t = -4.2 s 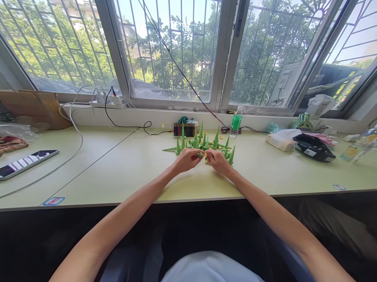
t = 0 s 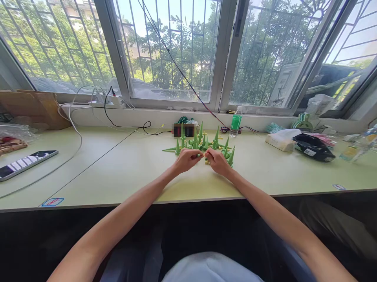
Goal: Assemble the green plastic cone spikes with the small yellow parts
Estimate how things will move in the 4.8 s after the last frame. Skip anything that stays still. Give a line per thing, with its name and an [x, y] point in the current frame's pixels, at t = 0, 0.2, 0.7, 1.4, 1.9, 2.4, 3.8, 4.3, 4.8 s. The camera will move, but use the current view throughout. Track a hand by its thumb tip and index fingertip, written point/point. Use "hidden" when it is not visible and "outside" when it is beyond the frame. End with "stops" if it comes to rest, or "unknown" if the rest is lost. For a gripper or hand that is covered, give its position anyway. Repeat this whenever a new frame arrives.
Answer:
right hand: [206, 153]/[207, 158] [206, 153]/[207, 159] [206, 154]/[208, 160] [206, 155]/[208, 162] [206, 153]/[208, 161] [206, 151]/[207, 156] [205, 136]/[206, 139] [203, 139]/[202, 141] [200, 141]/[199, 143]

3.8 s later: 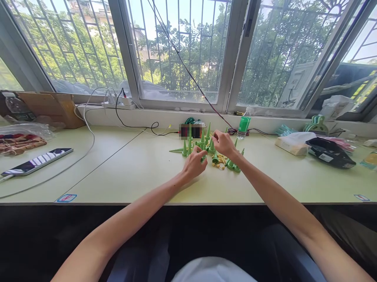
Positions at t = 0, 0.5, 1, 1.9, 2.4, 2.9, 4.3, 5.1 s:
left hand: [206, 159]/[208, 156] [205, 163]/[209, 155] [209, 164]/[212, 159] [212, 165]/[214, 164] [207, 162]/[213, 159] [208, 163]/[213, 160] [207, 161]/[212, 157] [207, 163]/[212, 145]
right hand: [213, 137]/[213, 140] [211, 140]/[210, 142] [208, 143]/[206, 144] [208, 139]/[208, 141] [213, 156]/[214, 156] [211, 159]/[214, 152] [210, 150]/[211, 145] [211, 152]/[213, 146]

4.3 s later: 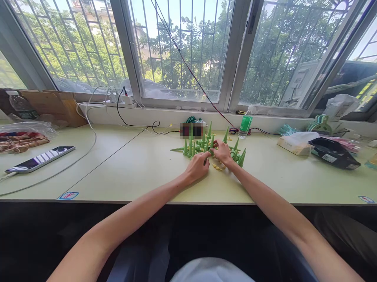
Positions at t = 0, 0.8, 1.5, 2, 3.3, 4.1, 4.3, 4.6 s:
green plastic cone spike: hidden hidden [212, 147] [212, 147] [211, 152] [207, 151] [206, 151] [204, 152]
small yellow plastic part: hidden hidden hidden hidden hidden [213, 148] [213, 153] [212, 161]
left hand: [208, 160]/[213, 156] [208, 162]/[212, 144] [208, 157]/[208, 158] [209, 158]/[207, 160] [213, 162]/[207, 165] [213, 156]/[208, 162] [211, 155]/[206, 160] [211, 155]/[205, 160]
right hand: [211, 149]/[212, 144] [212, 151]/[214, 145] [215, 166]/[215, 166] [214, 160]/[213, 161] [215, 157]/[214, 153] [212, 148]/[214, 150] [213, 152]/[215, 155] [212, 160]/[214, 163]

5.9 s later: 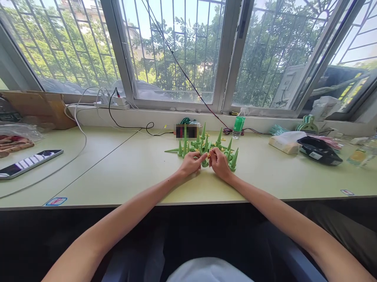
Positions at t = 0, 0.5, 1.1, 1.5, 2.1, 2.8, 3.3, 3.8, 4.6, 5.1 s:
left hand: [208, 154]/[201, 163] [204, 153]/[202, 159] [200, 153]/[201, 150] [199, 152]/[202, 150] [201, 153]/[203, 152] [203, 156]/[204, 157] [202, 157]/[203, 159] [202, 154]/[202, 155] [204, 155]/[204, 157] [201, 152]/[201, 152]
right hand: [210, 151]/[210, 156] [210, 150]/[209, 154] [208, 152]/[207, 155] [207, 153]/[205, 154] [205, 155]/[204, 155] [208, 155]/[205, 156] [206, 156]/[206, 156] [204, 157]/[204, 154] [206, 155]/[205, 157] [203, 158]/[203, 155]

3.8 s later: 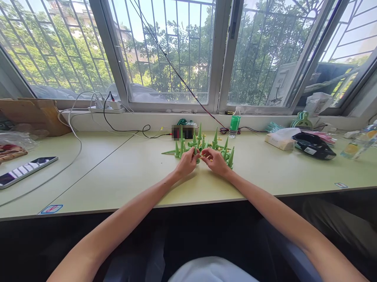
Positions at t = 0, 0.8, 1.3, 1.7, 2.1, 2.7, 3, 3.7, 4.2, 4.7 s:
green plastic cone spike: [196, 154] [196, 154] [195, 152] [195, 153] [196, 153] [196, 153] [197, 154] [199, 156] [201, 159] [202, 159]
left hand: [199, 154]/[199, 155] [201, 155]/[201, 157] [198, 152]/[198, 153] [199, 153]/[199, 154] [200, 154]/[200, 155] [199, 153]/[200, 154] [200, 155]/[201, 155] [199, 149]/[198, 162] [202, 153]/[199, 163] [205, 157]/[202, 162]
right hand: [201, 157]/[201, 155] [203, 155]/[202, 158] [200, 159]/[200, 156] [202, 158]/[201, 157] [202, 156]/[203, 160] [202, 154]/[205, 163] [203, 154]/[206, 163] [206, 150]/[207, 158] stops

